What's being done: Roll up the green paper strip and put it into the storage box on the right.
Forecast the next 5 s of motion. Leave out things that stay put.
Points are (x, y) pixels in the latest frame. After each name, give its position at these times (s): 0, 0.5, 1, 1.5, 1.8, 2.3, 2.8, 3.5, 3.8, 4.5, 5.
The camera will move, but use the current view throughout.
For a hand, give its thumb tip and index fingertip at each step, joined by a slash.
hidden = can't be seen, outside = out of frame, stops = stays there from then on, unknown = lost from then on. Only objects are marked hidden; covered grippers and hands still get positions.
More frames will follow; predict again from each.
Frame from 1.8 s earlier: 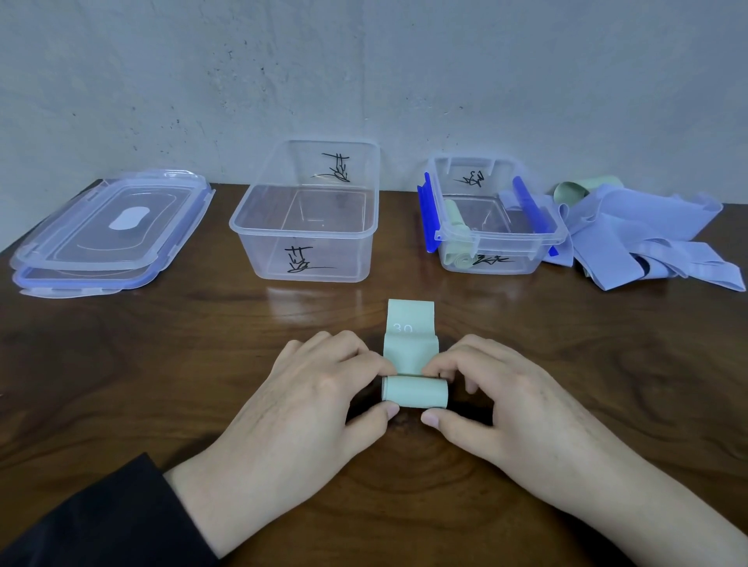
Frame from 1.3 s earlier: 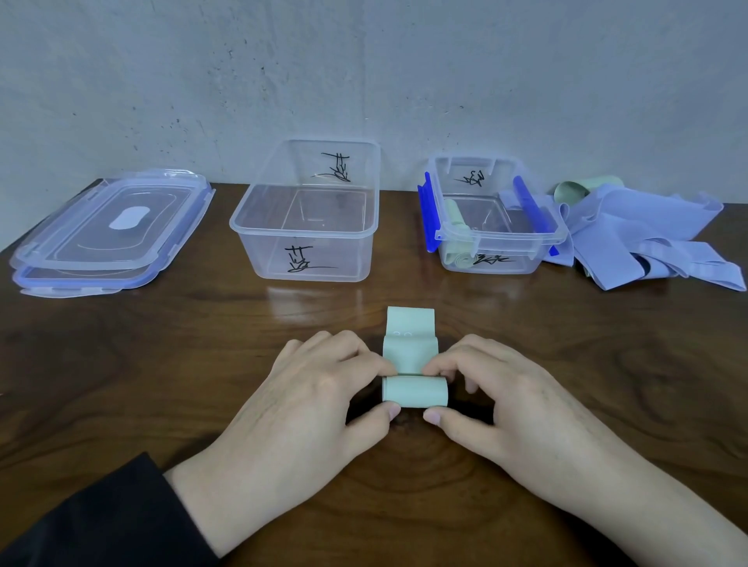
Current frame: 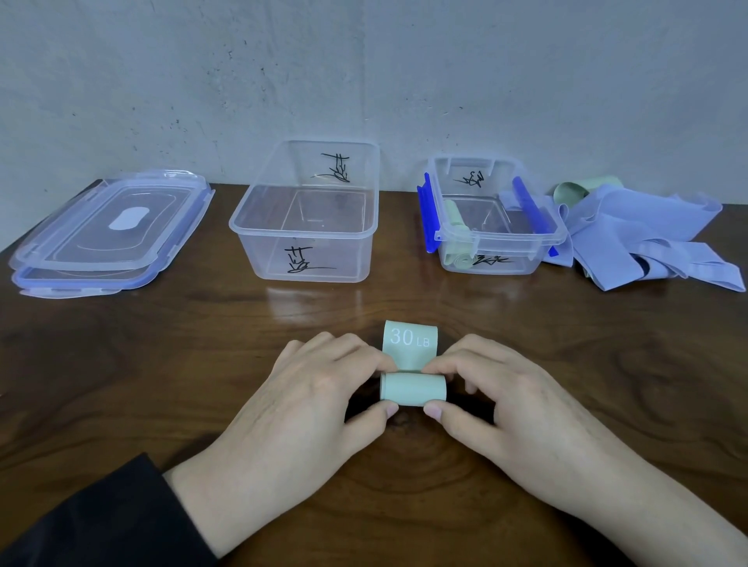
green strip marked 30 LB: (413, 376) (412, 378) (413, 383) (414, 380) (414, 376) (414, 355) (442, 328) (457, 325) (477, 309) (463, 178) (450, 197)
left hand: (397, 404)/(400, 380) (398, 405)/(397, 375) (400, 406)/(398, 372) (398, 396)/(402, 368) (398, 380)/(407, 357) (413, 369)/(411, 337) (437, 334)/(444, 282) (445, 309)/(455, 277) (473, 287)/(480, 289) (430, 184)/(431, 178) (433, 192)/(450, 184)
right hand: (426, 412)/(415, 381) (426, 415)/(414, 372) (424, 419)/(418, 383) (431, 403)/(421, 383) (432, 388)/(422, 369) (428, 366)/(418, 335) (440, 349)/(434, 314) (462, 325)/(447, 296) (488, 310)/(466, 298) (469, 174)/(481, 177) (447, 187)/(457, 187)

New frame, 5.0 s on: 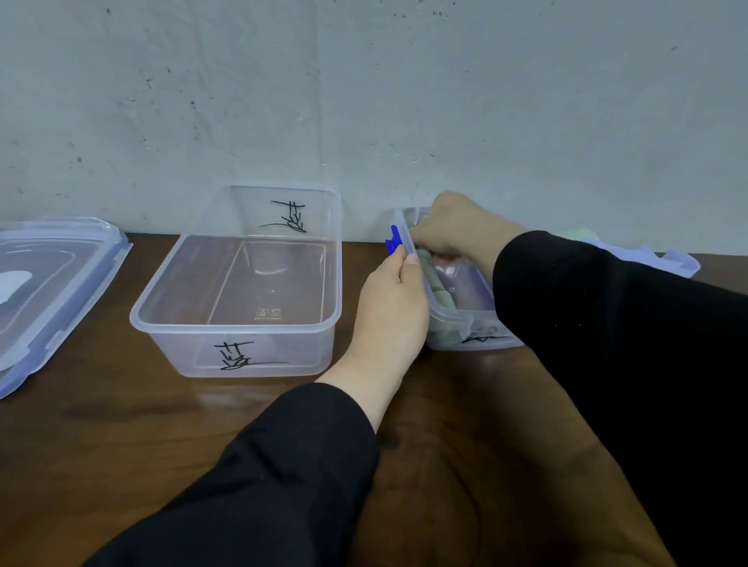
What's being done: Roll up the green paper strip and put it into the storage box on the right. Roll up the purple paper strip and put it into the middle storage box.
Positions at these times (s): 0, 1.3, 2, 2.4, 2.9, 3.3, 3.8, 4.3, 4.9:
purple strip marked 20 LB: (597, 313) (597, 313) (596, 297) (649, 302) (726, 261) (735, 274) (737, 184) (413, 371) (413, 499)
left hand: (407, 254)/(426, 245) (594, 341)/(557, 384) (585, 382)/(542, 417) (607, 382)/(579, 376) (731, 237)/outside outside unknown
right hand: (419, 240)/(431, 242) (573, 360)/(565, 384) (581, 337)/(555, 329) (694, 320)/(699, 294) (651, 330)/(700, 288) (678, 331)/(688, 322) (573, 367)/(574, 318) (438, 557)/(386, 526) (452, 493)/(455, 423)

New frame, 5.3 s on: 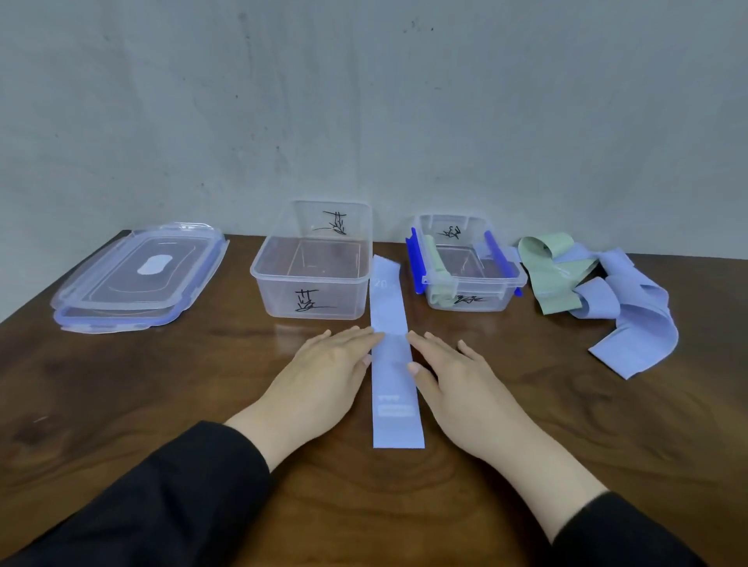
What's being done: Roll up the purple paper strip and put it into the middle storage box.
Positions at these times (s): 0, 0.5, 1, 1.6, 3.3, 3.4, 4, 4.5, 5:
left hand: (366, 349)/(383, 320) (395, 445)/(386, 446) (388, 439)/(384, 441) (384, 439)/(377, 440) (384, 407)/(382, 419) (388, 405)/(387, 412) unknown
right hand: (413, 357)/(407, 323) (405, 456)/(410, 452) (406, 438)/(411, 442) (403, 438)/(398, 440) (407, 416)/(401, 414) (407, 418)/(399, 409) unknown

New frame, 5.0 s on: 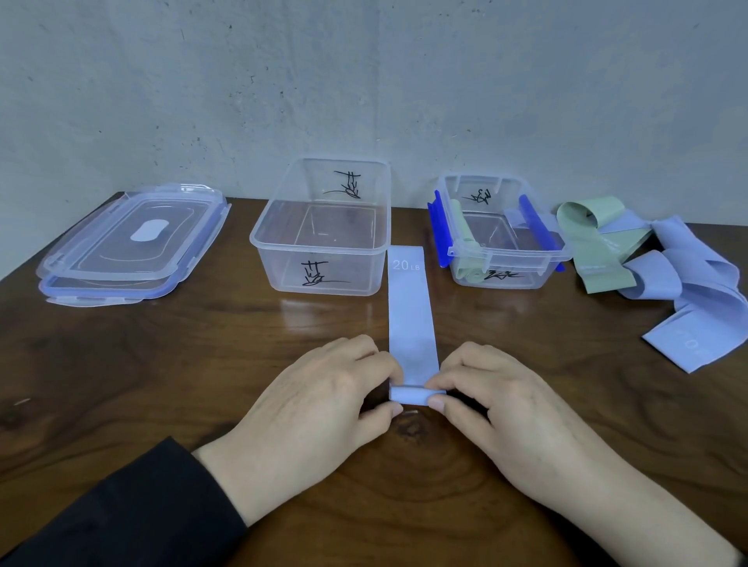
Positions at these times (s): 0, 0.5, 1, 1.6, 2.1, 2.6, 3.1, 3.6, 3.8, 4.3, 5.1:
purple strip marked 20 LB: (411, 333) (413, 335) (410, 341) (410, 341) (412, 345) (413, 347) (412, 350) (412, 351) (411, 354) stops
left hand: (404, 407)/(404, 391) (408, 406)/(405, 386) (406, 410)/(408, 382) (403, 402)/(402, 384) (408, 405)/(407, 385) (406, 404)/(406, 387) (404, 401)/(406, 387) (405, 402)/(408, 382) (405, 406)/(405, 386) (403, 401)/(404, 384) (403, 399)/(406, 376)

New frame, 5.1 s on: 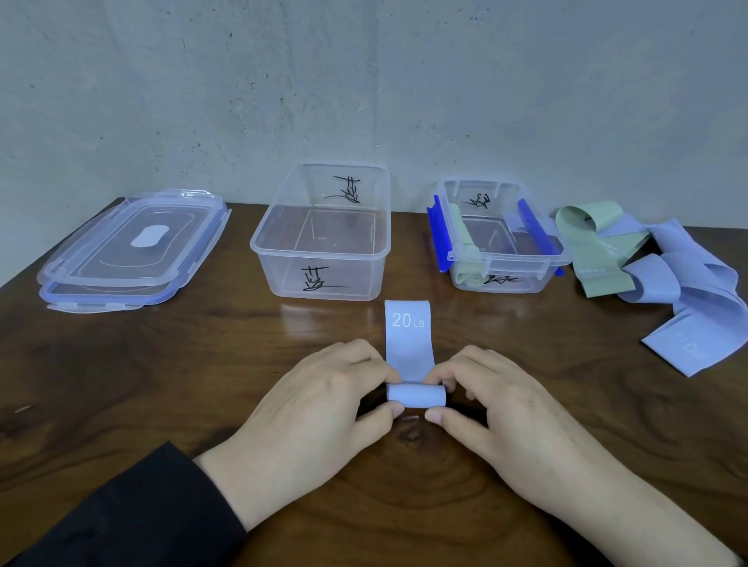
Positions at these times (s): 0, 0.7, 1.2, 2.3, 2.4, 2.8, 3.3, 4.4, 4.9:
purple strip marked 20 LB: (411, 365) (409, 368) (410, 373) (413, 379) (412, 380) (414, 381) (414, 383) (415, 384) (415, 374)
left hand: (404, 405)/(406, 381) (403, 413)/(402, 386) (398, 411)/(399, 386) (399, 410)/(401, 379) (397, 409)/(401, 381) (401, 409)/(402, 378) (402, 409)/(404, 376) (407, 403)/(411, 366) (402, 378)/(412, 359)
right hand: (427, 416)/(422, 394) (431, 408)/(423, 394) (430, 407)/(421, 391) (430, 411)/(422, 394) (430, 409)/(422, 391) (430, 409)/(424, 390) (431, 409)/(422, 389) (433, 402)/(430, 393) (433, 377)/(423, 368)

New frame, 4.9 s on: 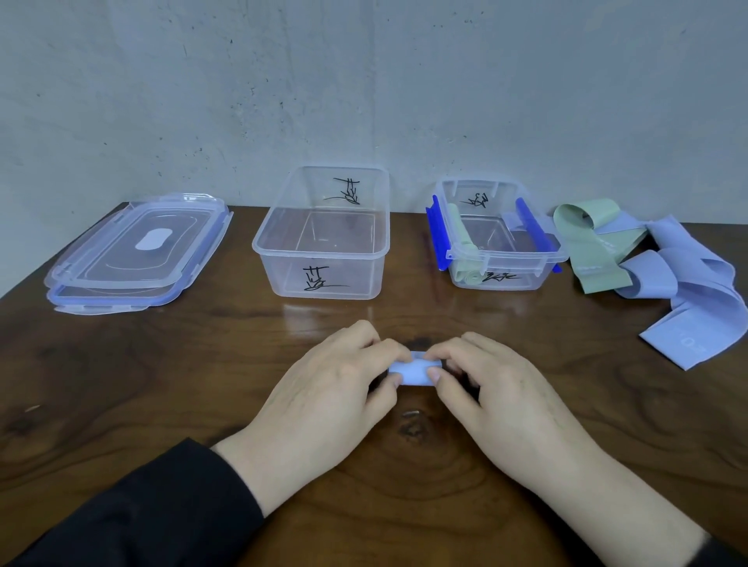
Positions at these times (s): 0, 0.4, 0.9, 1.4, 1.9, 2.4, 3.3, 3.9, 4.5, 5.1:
purple strip marked 20 LB: (415, 369) (414, 354) (406, 344) (354, 282) (296, 248) (284, 279) stops
purple strip marked 20 LB: (706, 313) (706, 313) (706, 313) (706, 313) (706, 313) (706, 313) (706, 313) (706, 313) outside outside
left hand: (402, 374)/(412, 356) (413, 369)/(412, 341) (401, 350)/(409, 308) (336, 290)/(341, 249) (249, 255)/(262, 211) (261, 237)/(266, 212) (219, 219)/(234, 231) (501, 323)/(470, 357) (627, 358)/(617, 350) (650, 283)/(650, 302)
right hand: (432, 372)/(423, 364) (415, 373)/(410, 341) (413, 355)/(400, 343) (359, 282)/(361, 284) (301, 247)/(317, 248) (296, 279)/(299, 269) (324, 155)/(336, 186) (538, 337)/(545, 364) (687, 342)/(693, 370) (680, 329)/(682, 321)

